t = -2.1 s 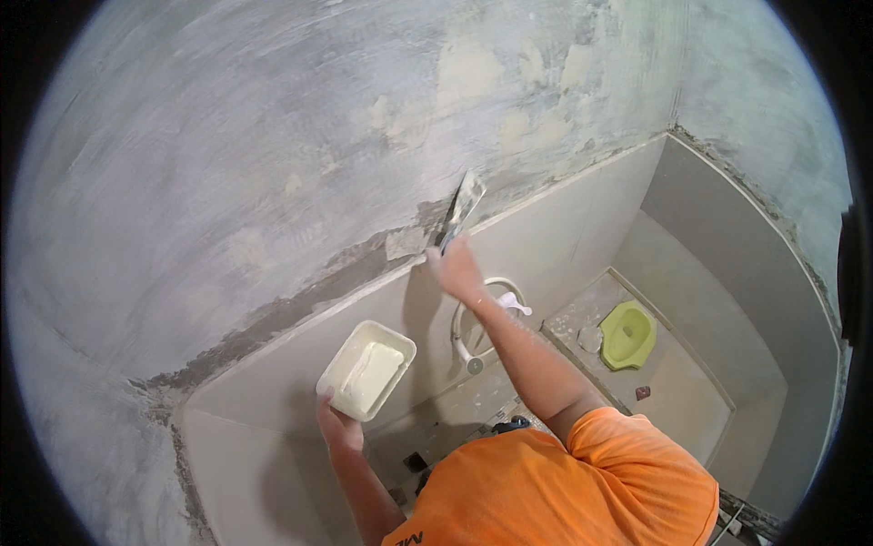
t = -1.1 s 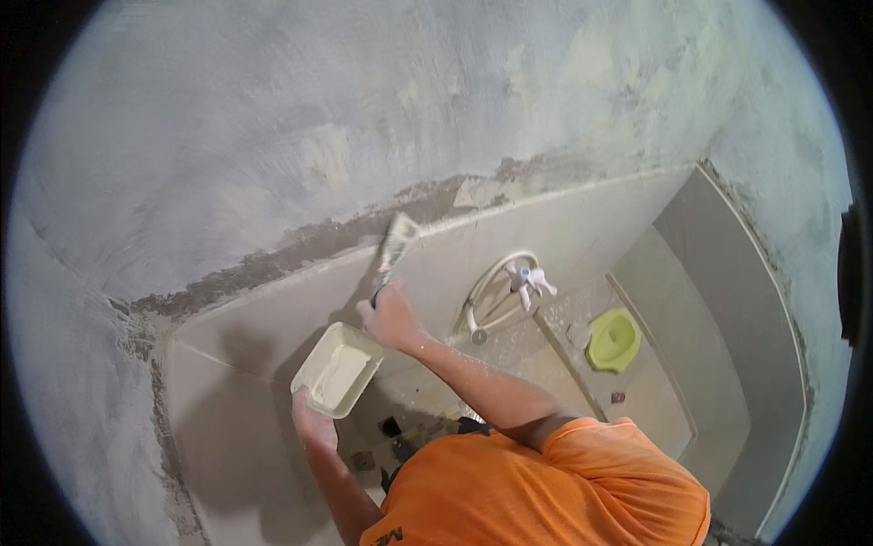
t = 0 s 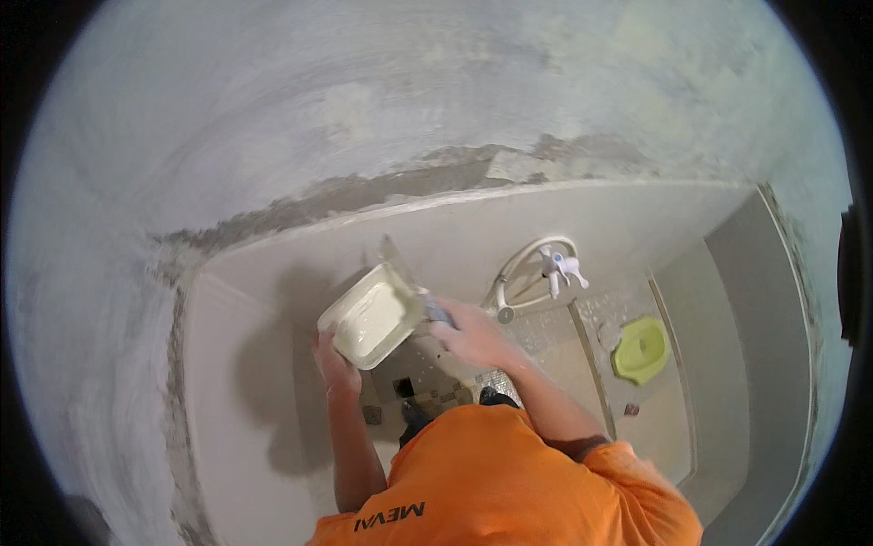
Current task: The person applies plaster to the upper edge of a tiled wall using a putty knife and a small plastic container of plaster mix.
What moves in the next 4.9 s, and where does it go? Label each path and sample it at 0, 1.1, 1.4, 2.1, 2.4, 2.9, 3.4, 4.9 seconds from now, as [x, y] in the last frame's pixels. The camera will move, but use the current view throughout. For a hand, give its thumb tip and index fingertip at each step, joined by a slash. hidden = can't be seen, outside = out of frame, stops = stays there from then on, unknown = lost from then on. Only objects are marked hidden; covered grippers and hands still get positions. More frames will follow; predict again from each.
cream plastic container of plaster: [371, 317] [513, 313] [508, 315] [493, 311] [491, 312] [454, 284] [349, 304] [344, 300]
putty knife: [415, 287] [531, 330] [539, 339] [555, 307] [548, 314] [571, 224] [491, 178] [403, 229]
left hand: [332, 325]/[337, 314] [480, 308]/[479, 292] [472, 308]/[474, 294] [458, 297]/[458, 298] [452, 297]/[456, 298] [406, 267]/[404, 263] [301, 306]/[314, 296] [301, 304]/[317, 294]
right hand: [438, 326]/[434, 307] [550, 358]/[540, 327] [564, 359]/[550, 336] [582, 325]/[571, 323] [569, 330]/[554, 330] [562, 246]/[555, 236] [449, 184]/[471, 183] [387, 273]/[409, 249]

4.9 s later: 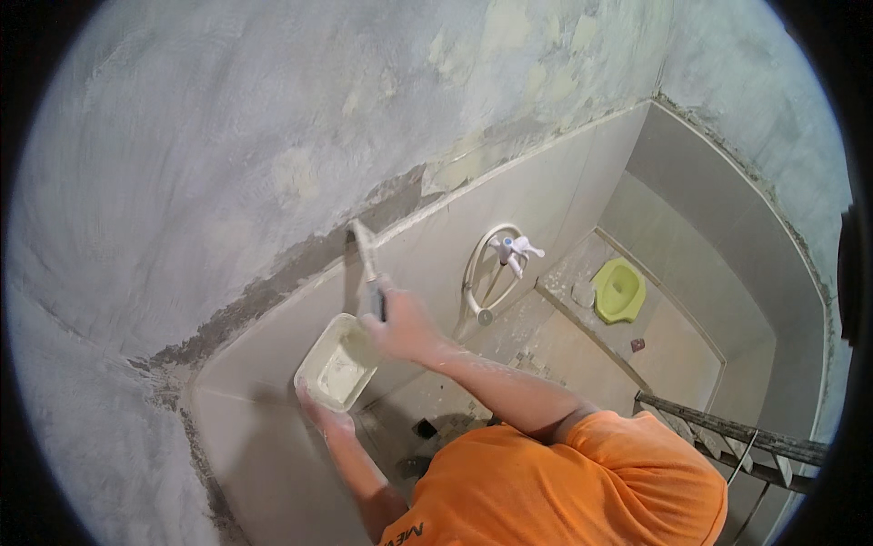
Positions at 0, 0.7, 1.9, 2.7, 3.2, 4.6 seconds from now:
cream plastic container of plaster: [338, 362] [356, 361] [350, 370] [346, 379] [324, 403] [335, 347]
putty knife: [368, 269] [474, 167] [442, 200] [421, 225] [326, 298] [433, 329]
left hand: [302, 381]/[311, 367] [311, 383]/[320, 367] [304, 389]/[315, 373] [302, 391]/[313, 380] [286, 418]/[297, 405] [292, 373]/[298, 366]
right hand: [371, 313]/[380, 285] [447, 195]/[462, 194] [419, 231]/[436, 228] [401, 244]/[410, 241] [310, 326]/[324, 304] [452, 328]/[439, 354]

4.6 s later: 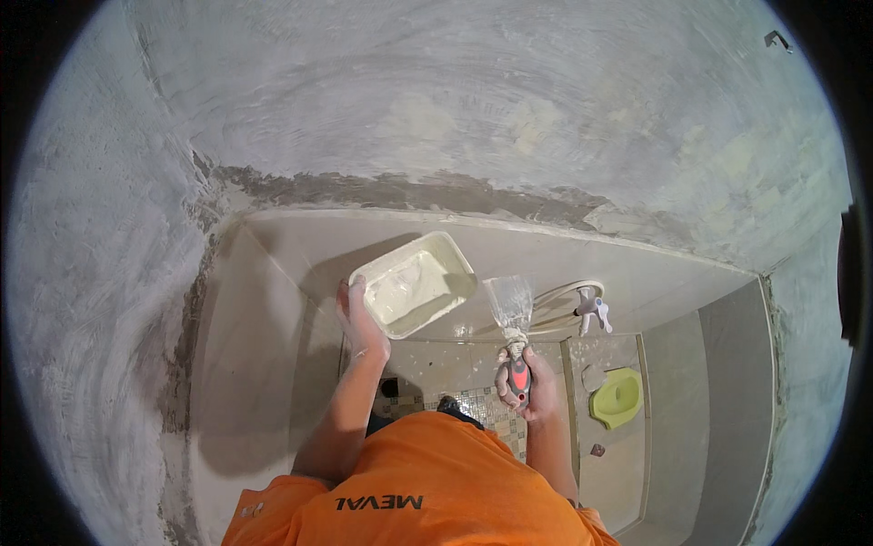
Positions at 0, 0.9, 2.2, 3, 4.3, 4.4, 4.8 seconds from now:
cream plastic container of plaster: [413, 284] [406, 293] [422, 316] [329, 304] [360, 299] [352, 303] [357, 297]
putty knife: [514, 334] [509, 365] [460, 352] [546, 212] [591, 236] [579, 209] [512, 252]
left hand: [357, 279]/[362, 274] [367, 288]/[364, 272] [376, 294]/[378, 290] [275, 295]/[292, 284] [303, 290]/[320, 278] [298, 295]/[315, 284] [304, 288]/[321, 278]
right hand: [531, 346]/[503, 358] [522, 379]/[519, 376] [483, 364]/[471, 364] [507, 220]/[504, 232] [544, 244]/[556, 245] [528, 220]/[542, 226] [486, 283]/[503, 275]

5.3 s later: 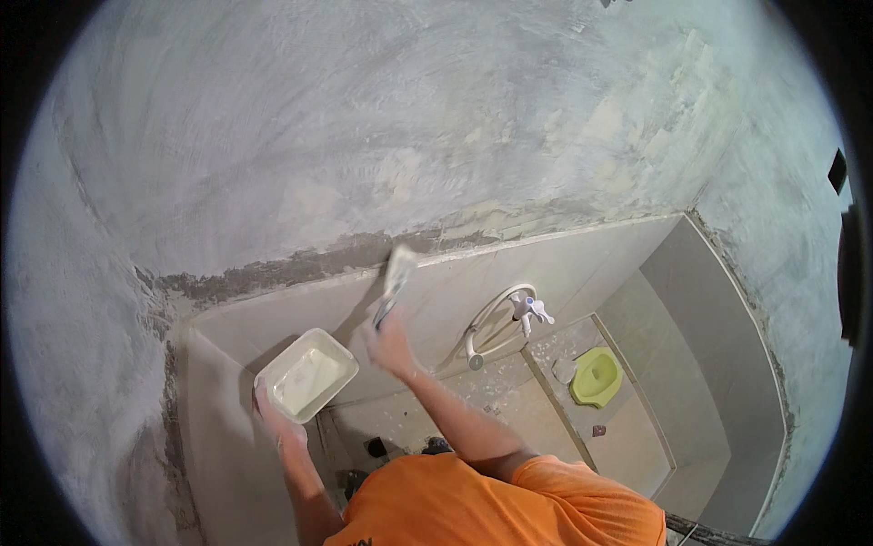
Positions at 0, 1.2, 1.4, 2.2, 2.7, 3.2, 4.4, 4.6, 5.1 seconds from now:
cream plastic container of plaster: [307, 375] [293, 387] [287, 395] [450, 331] [592, 285] [576, 278] [512, 293] [507, 302] [498, 342]
putty knife: [391, 288] [499, 267] [450, 266] [509, 337] [605, 328] [635, 347] [576, 360] [556, 368] [521, 389]
left hand: [259, 384]/[269, 375] [246, 396]/[258, 383] [244, 404]/[255, 391] [406, 313]/[409, 309] [551, 258]/[563, 260] [540, 254]/[547, 251] [478, 278]/[467, 267] [477, 285]/[470, 271] [477, 315]/[481, 307]
right hand: [370, 322]/[386, 303] [470, 290]/[473, 291] [423, 292]/[428, 294] [523, 358]/[516, 370] [604, 350]/[593, 367] [622, 362]/[618, 363] [583, 384]/[582, 377] [573, 386]/[568, 384] [544, 394]/[539, 407]

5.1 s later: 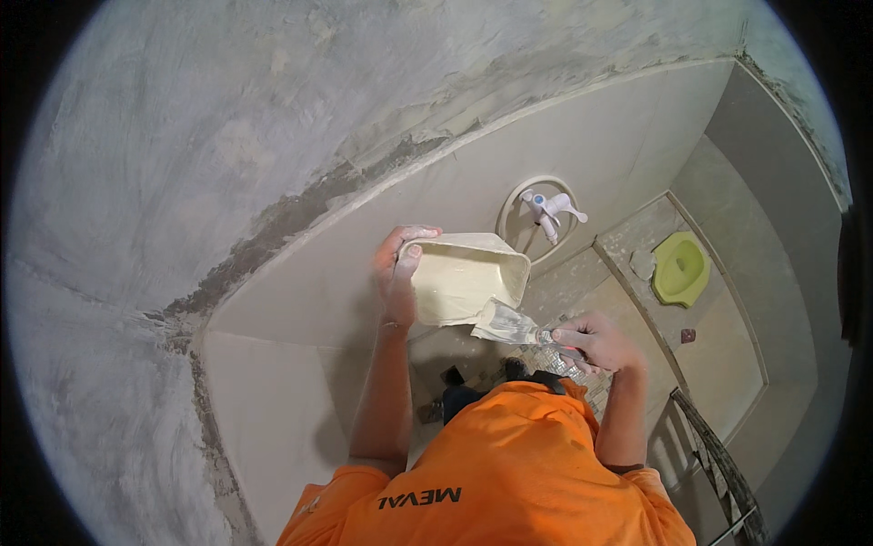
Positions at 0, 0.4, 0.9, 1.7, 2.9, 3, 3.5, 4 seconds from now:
cream plastic container of plaster: [464, 278] [493, 287] [477, 280] [479, 281] [463, 276] [464, 271] [482, 292] [473, 294]
putty knife: [525, 330] [503, 344] [541, 288] [513, 295] [494, 291] [501, 283] [519, 249] [515, 284]
left hand: [420, 251]/[433, 238] [454, 262]/[462, 255] [441, 257]/[445, 252] [439, 265]/[442, 259] [412, 269]/[419, 264] [410, 269]/[417, 264] [434, 291]/[446, 285] [441, 279]/[441, 272]
right hand: [555, 336]/[554, 353] [533, 344]/[524, 357] [565, 324]/[565, 295] [552, 326]/[535, 298] [526, 318]/[521, 319] [532, 314]/[530, 307] [560, 295]/[561, 261] [540, 303]/[536, 281]

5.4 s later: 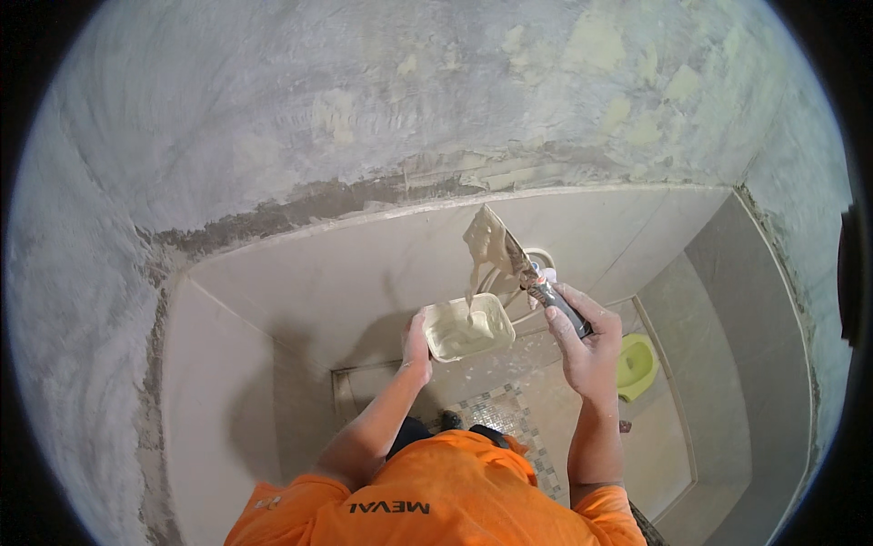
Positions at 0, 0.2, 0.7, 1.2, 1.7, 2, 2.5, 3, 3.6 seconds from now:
cream plastic container of plaster: [467, 328] [462, 330] [458, 317] [438, 313] [440, 299] [438, 304] [457, 333] [445, 315] [452, 298]
putty knife: [524, 272] [537, 268] [482, 311] [463, 338] [451, 326] [483, 303] [513, 279] [501, 305] [470, 321]
left hand: [423, 311]/[437, 312] [420, 317]/[433, 314] [414, 302]/[419, 302] [406, 301]/[405, 290] [402, 286]/[402, 279] [394, 293]/[405, 289] [413, 325]/[431, 319] [402, 299]/[409, 297] [399, 281]/[410, 282]
right hand: [552, 313]/[555, 290] [557, 314]/[563, 285] [513, 333]/[506, 314] [483, 350]/[482, 357] [476, 340]/[472, 350] [508, 326]/[506, 318] [542, 313]/[546, 286] [523, 332]/[521, 320] [502, 365]/[489, 329]

